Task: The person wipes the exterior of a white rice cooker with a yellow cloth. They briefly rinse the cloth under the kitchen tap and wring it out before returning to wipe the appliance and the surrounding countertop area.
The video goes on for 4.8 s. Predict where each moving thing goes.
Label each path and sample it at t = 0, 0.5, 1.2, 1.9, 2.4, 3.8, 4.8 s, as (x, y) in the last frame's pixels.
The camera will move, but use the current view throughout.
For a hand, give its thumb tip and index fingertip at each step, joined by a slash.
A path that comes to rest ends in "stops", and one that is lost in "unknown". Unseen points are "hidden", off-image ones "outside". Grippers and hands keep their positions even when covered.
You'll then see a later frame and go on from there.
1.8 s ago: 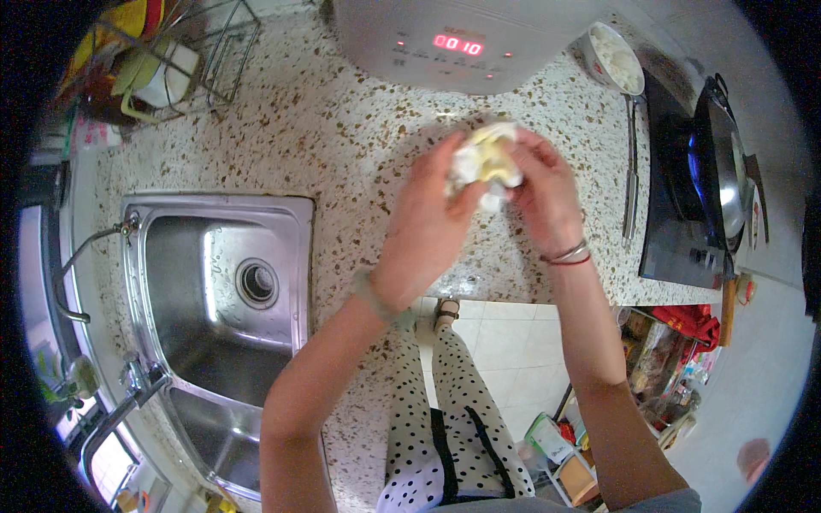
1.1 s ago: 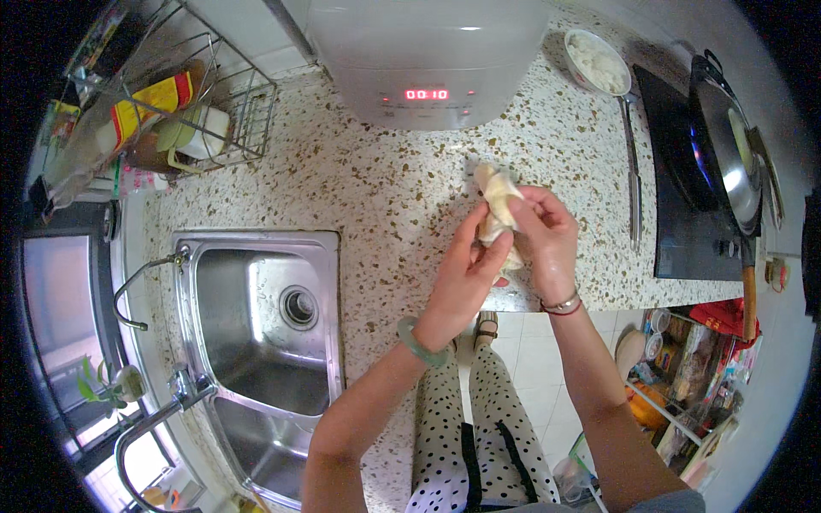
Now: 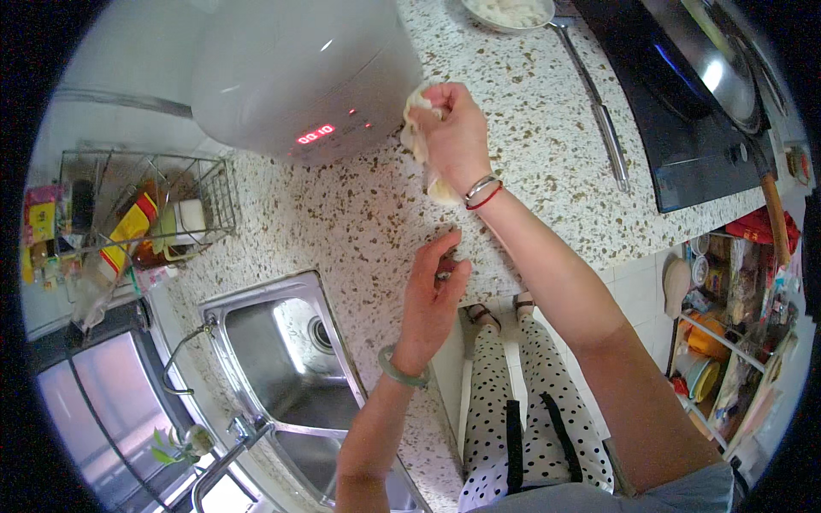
pale yellow cloth: (419, 128) (418, 118) (414, 97) (407, 39) (411, 74) (408, 36) (403, 17)
left hand: (463, 265)/(457, 235) (460, 267)/(454, 237) (453, 274)/(449, 244) (457, 277)/(455, 244) (456, 280)/(455, 247) (461, 275)/(452, 220) (477, 208)/(458, 160)
right hand: (415, 110)/(425, 104) (412, 115)/(418, 111) (418, 100)/(419, 96) (401, 83)/(403, 42) (412, 104)/(408, 72) (414, 61)/(403, 33) (411, 36)/(400, 9)

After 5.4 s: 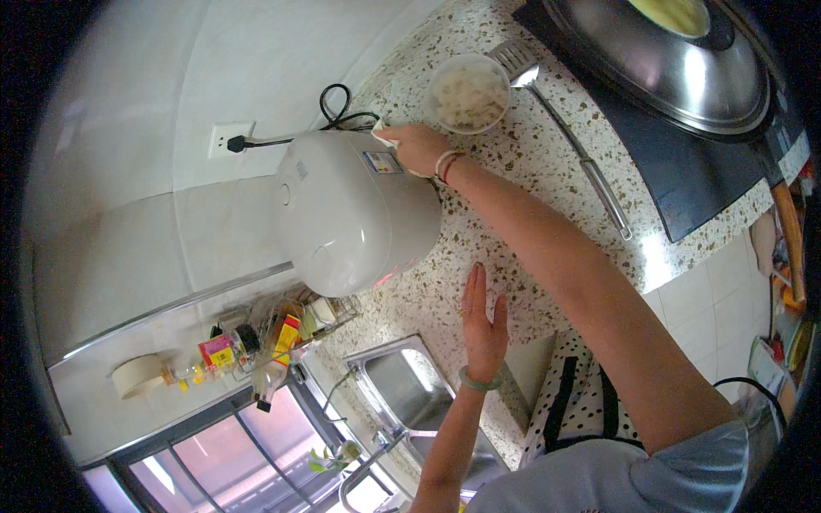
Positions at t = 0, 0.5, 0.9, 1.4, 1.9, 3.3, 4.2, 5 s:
pale yellow cloth: (381, 132) (424, 180) (411, 216) (440, 219) (444, 230) (443, 239) (451, 246) (439, 227)
left hand: (501, 297)/(482, 268) (497, 311)/(478, 286) (501, 329)/(482, 306) (508, 340)/(489, 318) (517, 334)/(498, 312) (519, 341)/(503, 316) (518, 348)/(501, 319) (521, 348)/(506, 321)
right hand: (397, 148)/(379, 131) (437, 209)/(423, 181) (428, 257)/(411, 219) (448, 244)/(440, 212) (454, 232)/(442, 205) (443, 225)/(443, 221) (453, 227)/(443, 221) (438, 237)/(438, 216)

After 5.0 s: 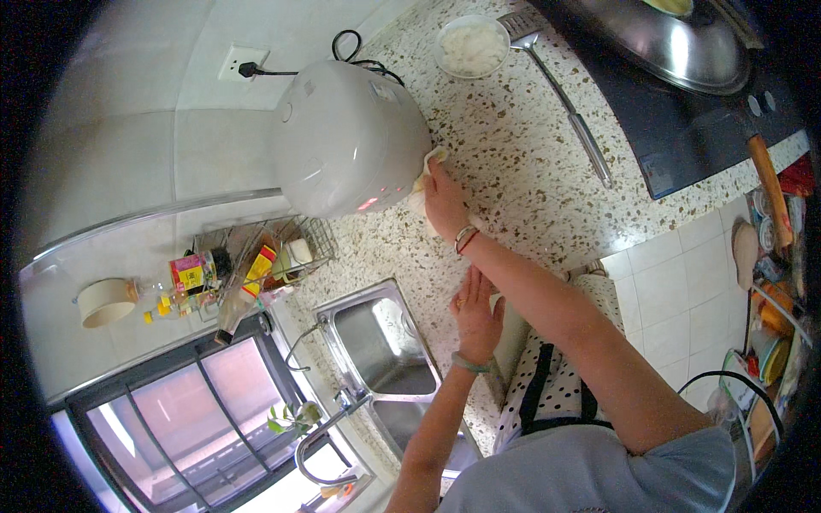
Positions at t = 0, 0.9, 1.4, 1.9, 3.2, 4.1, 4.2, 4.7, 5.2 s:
pale yellow cloth: (430, 167) (430, 219) (429, 173) (428, 165) (425, 169) (426, 161) (432, 168) (427, 149) (424, 128)
right hand: (428, 174)/(430, 157) (432, 202)/(427, 202) (427, 168)/(427, 168) (422, 153)/(431, 147) (425, 167)/(431, 167) (426, 158)/(432, 161) (432, 162)/(435, 164) (427, 150)/(430, 153) (426, 132)/(425, 120)

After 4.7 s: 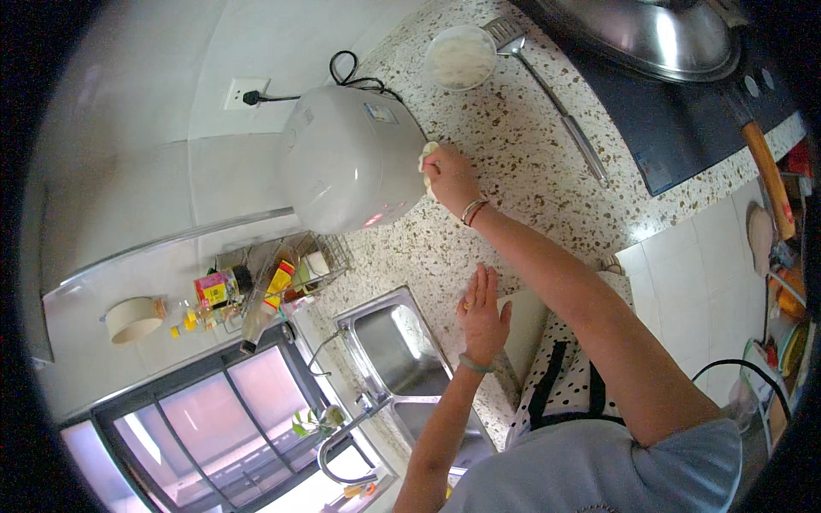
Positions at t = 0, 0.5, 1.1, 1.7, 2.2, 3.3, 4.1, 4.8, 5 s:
pale yellow cloth: (426, 164) (421, 144) (481, 251) (550, 309) (540, 311) (438, 176) (419, 137) (402, 109) (424, 123)
left hand: (506, 305)/(489, 271) (508, 305)/(490, 270) (495, 289)/(478, 267) (524, 314)/(538, 299) (506, 306)/(543, 287) (459, 292)/(467, 273) (481, 286)/(485, 273) (483, 269)/(477, 253) (487, 277)/(481, 261)
right hand: (425, 165)/(429, 168) (423, 148)/(422, 136) (470, 238)/(478, 235) (573, 271)/(569, 270) (540, 296)/(533, 275) (436, 176)/(438, 160) (431, 150)/(416, 127) (420, 118)/(395, 99) (436, 134)/(421, 115)

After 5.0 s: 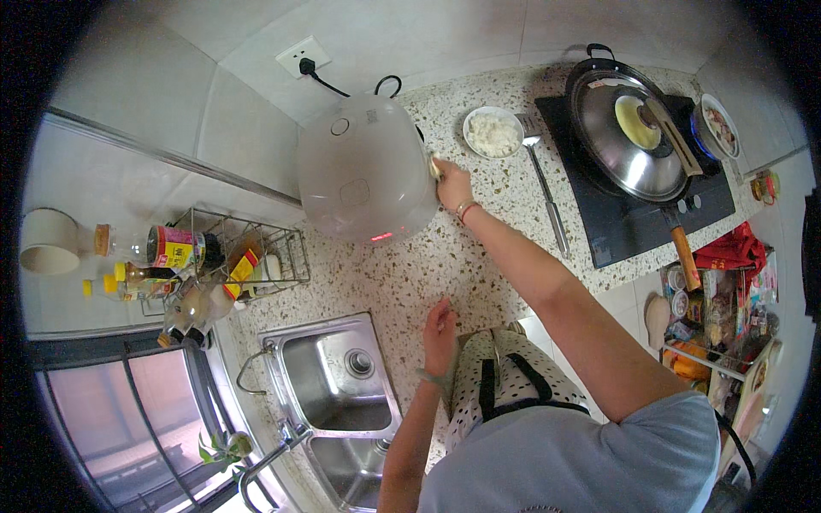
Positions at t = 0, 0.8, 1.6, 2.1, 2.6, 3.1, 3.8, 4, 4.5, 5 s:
pale yellow cloth: (434, 168) (440, 152) (442, 192) (445, 206) (429, 218) (440, 201) (436, 204) (441, 209) (430, 210) (428, 205)
left hand: (452, 314)/(447, 300) (456, 311)/(453, 299) (466, 310)/(455, 290) (469, 317)/(458, 295) (461, 321)/(453, 302) (461, 262)/(448, 229) (464, 249)/(440, 219) (467, 246)/(443, 222) (449, 255)/(423, 225) (442, 258)/(423, 231)
right hand: (441, 181)/(433, 160) (448, 162)/(440, 149) (440, 190)/(443, 180) (443, 196)/(446, 192) (429, 210)/(434, 206) (438, 200)/(442, 196) (436, 203)/(440, 200) (442, 203)/(448, 199) (430, 222)/(432, 214) (425, 211)/(429, 202)

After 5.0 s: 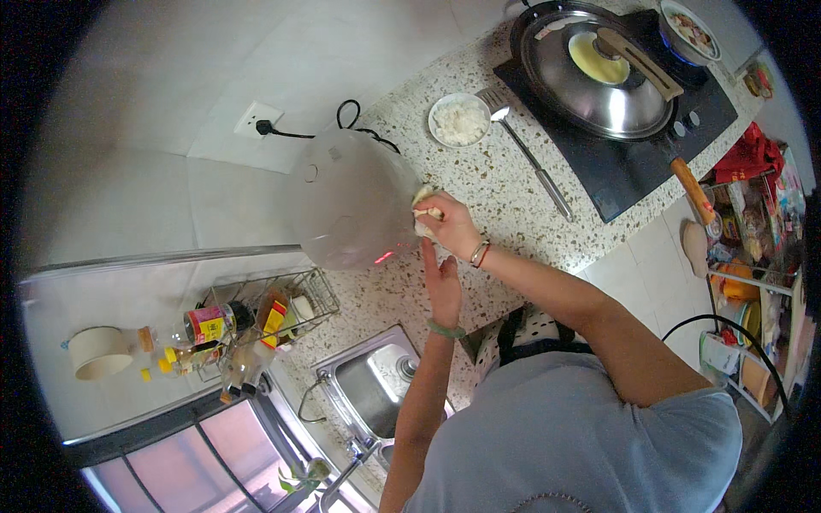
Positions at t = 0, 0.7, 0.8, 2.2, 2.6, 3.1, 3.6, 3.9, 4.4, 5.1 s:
pale yellow cloth: (422, 210) (432, 193) (419, 185) (428, 194) (434, 189) (435, 193) (441, 197) (427, 193) (432, 190) (425, 196)
left hand: (451, 256)/(426, 236) (468, 227)/(446, 208) (462, 226)/(436, 206) (464, 230)/(443, 214) (467, 225)/(447, 207) (461, 230)/(443, 216) (466, 230)/(446, 218) (458, 235)/(438, 217) (465, 230)/(447, 214) (460, 235)/(442, 219)
right hand: (421, 217)/(422, 208) (430, 196)/(430, 188) (419, 196)/(418, 186) (428, 199)/(424, 193) (434, 185)/(431, 179) (432, 190)/(435, 184) (436, 191)/(438, 186) (425, 196)/(429, 189) (432, 193)/(432, 188) (426, 194)/(425, 188)

